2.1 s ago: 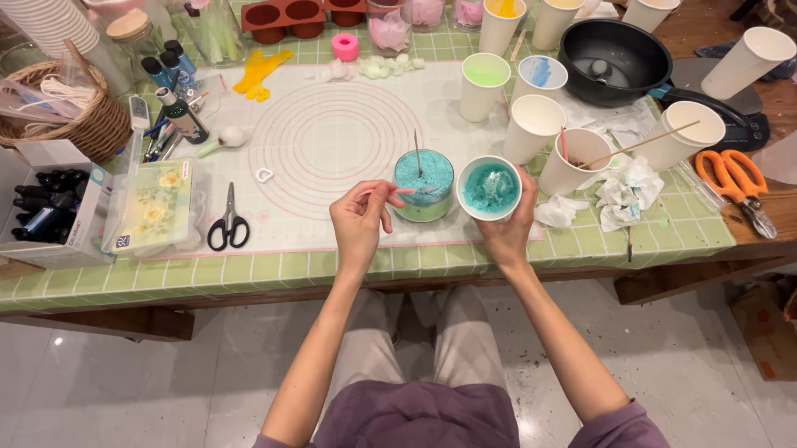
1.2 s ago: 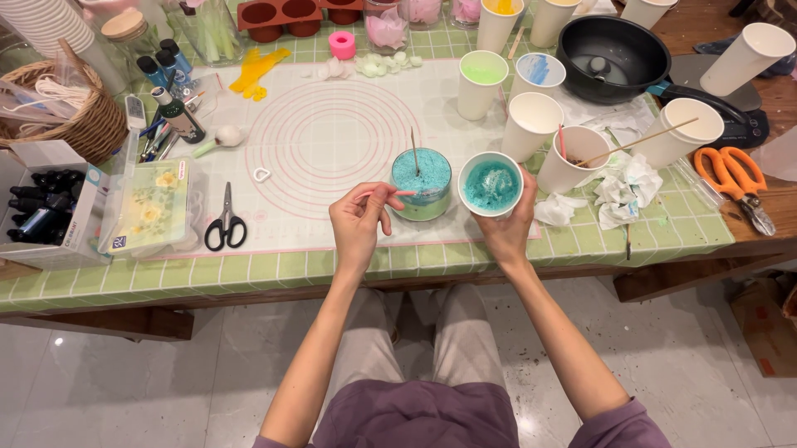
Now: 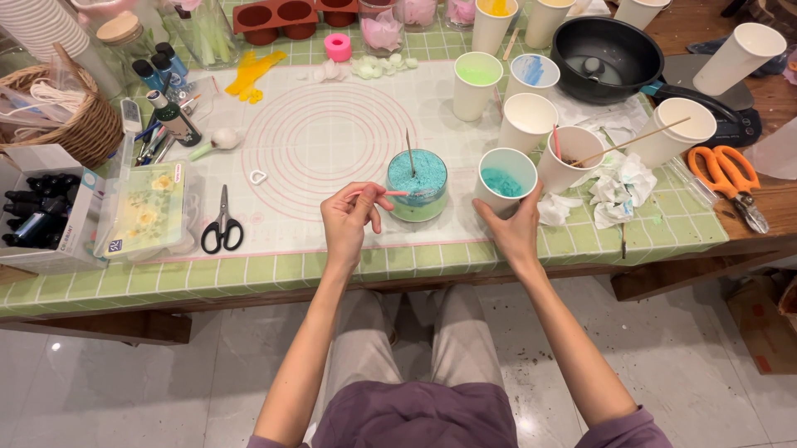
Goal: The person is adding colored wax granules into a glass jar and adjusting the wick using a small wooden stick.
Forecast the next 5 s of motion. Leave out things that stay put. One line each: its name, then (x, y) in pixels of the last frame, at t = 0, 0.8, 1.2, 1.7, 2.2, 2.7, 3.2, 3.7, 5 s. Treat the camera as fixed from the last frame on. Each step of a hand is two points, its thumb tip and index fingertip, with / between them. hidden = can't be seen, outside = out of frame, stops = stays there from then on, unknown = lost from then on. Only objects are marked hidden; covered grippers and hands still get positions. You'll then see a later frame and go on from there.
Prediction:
small pink-handled spatula: (394, 194) (393, 193) (388, 188) (390, 189) (394, 190) (391, 188) (393, 189) (398, 194) (412, 191)
left hand: (372, 184)/(383, 190) (368, 184)/(381, 189) (357, 181)/(371, 186) (362, 181)/(376, 186) (371, 182)/(383, 187) (367, 181)/(378, 185) (369, 182)/(381, 187) (378, 188)/(389, 193) (400, 195)/(408, 194)
right hand: (475, 202)/(520, 172) (418, 216)/(463, 168) (417, 203)/(461, 158) (446, 184)/(447, 166) (534, 203)/(533, 203) (540, 215)/(546, 207) (549, 218)/(552, 213) (555, 215)/(557, 207) (411, 230)/(454, 167)

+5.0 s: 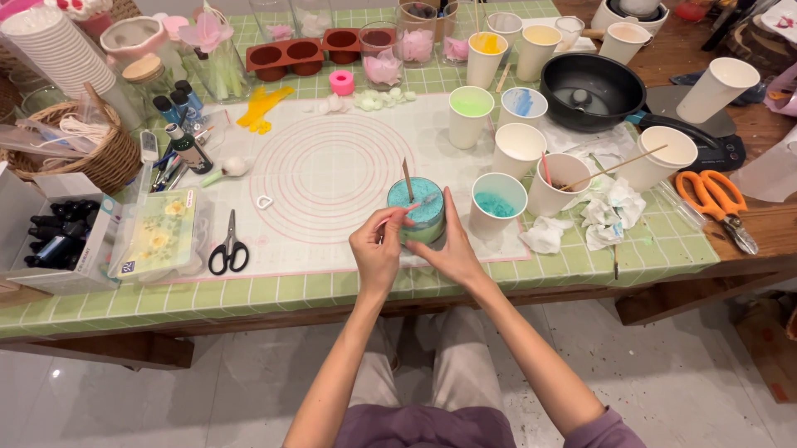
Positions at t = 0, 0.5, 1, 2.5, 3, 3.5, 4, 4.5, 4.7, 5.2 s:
small pink-handled spatula: (410, 208) (415, 215) (414, 213) (376, 201) (379, 185) (393, 186) stops
left hand: (398, 211)/(406, 210) (403, 220)/(411, 219) (402, 219)/(409, 217) (353, 196)/(361, 197) (349, 160)/(363, 173) (371, 154)/(379, 173) stops
right hand: (409, 246)/(450, 186) (421, 252)/(457, 197) (417, 258)/(462, 192) (412, 243)/(432, 180) (401, 227)/(445, 184) (412, 238)/(435, 180) (411, 239)/(434, 179) (411, 190)/(435, 145) stops

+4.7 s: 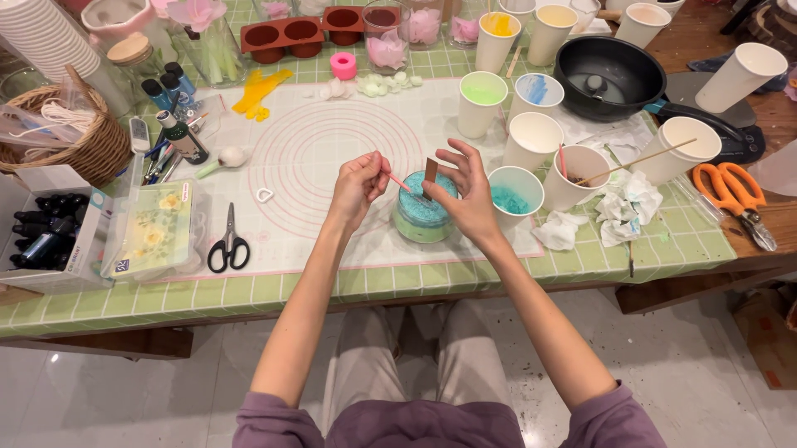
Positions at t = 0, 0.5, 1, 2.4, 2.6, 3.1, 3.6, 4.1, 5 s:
small pink-handled spatula: (401, 183) (401, 181) (376, 157) (404, 164) (406, 165) (410, 161) (406, 162) (393, 174) (410, 199)
left hand: (376, 152)/(386, 171) (375, 149)/(386, 169) (333, 128)/(348, 146) (378, 134)/(389, 154) (384, 135)/(395, 156) (386, 130)/(398, 151) (378, 132)/(390, 150) (364, 148)/(377, 165) (386, 186)/(401, 199)
right hand: (424, 188)/(449, 140) (428, 186)/(450, 141) (428, 185)/(450, 141) (429, 184)/(451, 139) (431, 182)/(449, 139) (434, 176)/(450, 136) stops

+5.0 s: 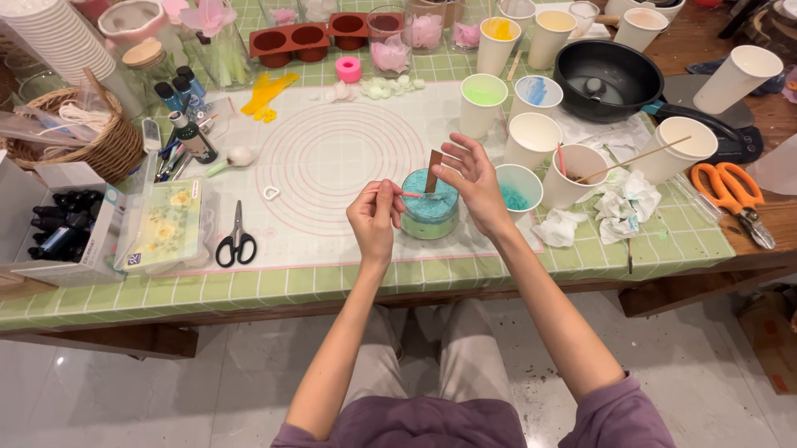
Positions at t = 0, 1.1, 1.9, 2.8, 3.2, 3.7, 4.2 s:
paper cup of teal wax granules: (518, 193) (518, 193) (518, 193) (518, 193) (518, 193) (490, 230) (515, 250)
small pink-handled spatula: (408, 194) (391, 165) (405, 160) (400, 164) (404, 184) (465, 223) (482, 244)
left hand: (385, 181)/(400, 194) (363, 130)/(374, 149) (395, 121)/(395, 143) (383, 120)/(386, 144) (359, 166)/(376, 177) (458, 227)/(471, 222) (475, 254)/(475, 241)
right hand: (437, 170)/(451, 136) (436, 169)/(449, 136) (436, 172)/(450, 138) (430, 188)/(446, 145) (492, 227)/(552, 191) (475, 250)/(505, 210) (488, 248)/(537, 222)

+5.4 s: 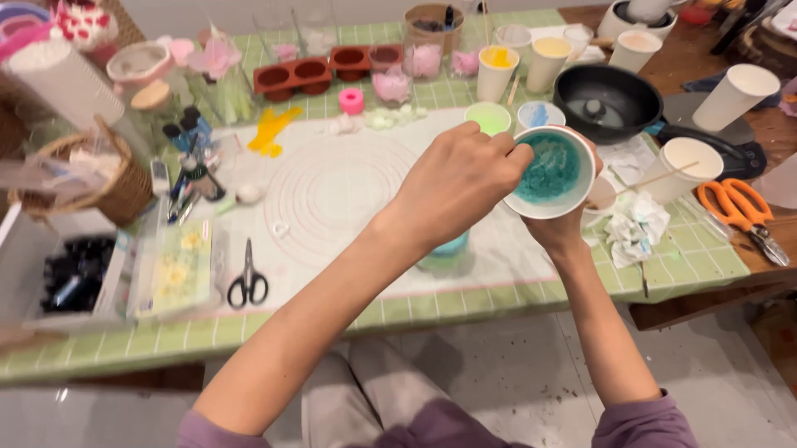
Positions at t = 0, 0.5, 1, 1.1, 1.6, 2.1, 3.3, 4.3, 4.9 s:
paper cup of teal wax granules: (548, 172) (543, 161) (551, 183) (548, 193) (553, 182) (560, 171) (566, 201) (551, 187) (546, 180)
small pink-handled spatula: hidden (525, 141) (549, 198) (559, 188) (531, 159) (536, 153) (564, 206) (532, 214) (518, 198)
left hand: (496, 172)/(500, 167) (499, 168)/(508, 154) (528, 235)/(533, 223) (535, 223)/(537, 213) (500, 191)/(511, 176) (506, 185)/(519, 167) (533, 233)/(545, 219) (520, 232)/(520, 230) (509, 217)/(505, 221)
right hand: (504, 181)/(564, 142) (502, 166)/(553, 126) (536, 189)/(576, 153) (531, 197)/(571, 164) (516, 193)/(577, 144) (523, 180)/(587, 133) (534, 192)/(590, 173) (526, 186)/(592, 168) (526, 181)/(589, 166)

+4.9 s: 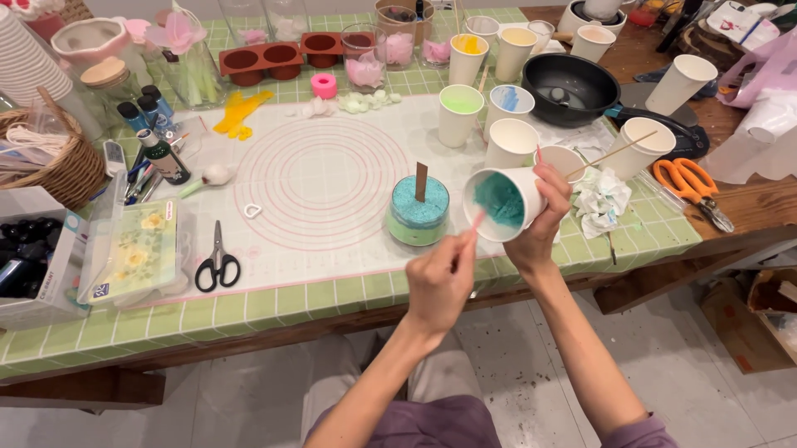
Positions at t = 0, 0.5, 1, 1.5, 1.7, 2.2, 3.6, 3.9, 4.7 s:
paper cup of teal wax granules: (502, 202) (510, 214) (505, 210) (490, 206) (479, 202) (486, 201) (496, 208) (492, 202) (489, 192)
small pink-handled spatula: (478, 220) (482, 209) (494, 229) (456, 206) (427, 193) (389, 191) (484, 224) (474, 218) (389, 196)
left hand: (471, 240)/(468, 243) (479, 224)/(475, 226) (483, 225)/(485, 241) (436, 202)/(439, 212) (407, 190)/(409, 198) (371, 187)/(372, 195) (476, 229)/(475, 235) (456, 216)/(461, 227) (369, 190)/(370, 203)
right hand: (483, 201)/(538, 185) (485, 208)/(538, 188) (483, 215)/(535, 189) (471, 222)/(512, 189) (463, 226)/(500, 188) (464, 222)/(502, 188) (475, 205)/(526, 189) (469, 207)/(519, 185) (469, 210)/(513, 180)

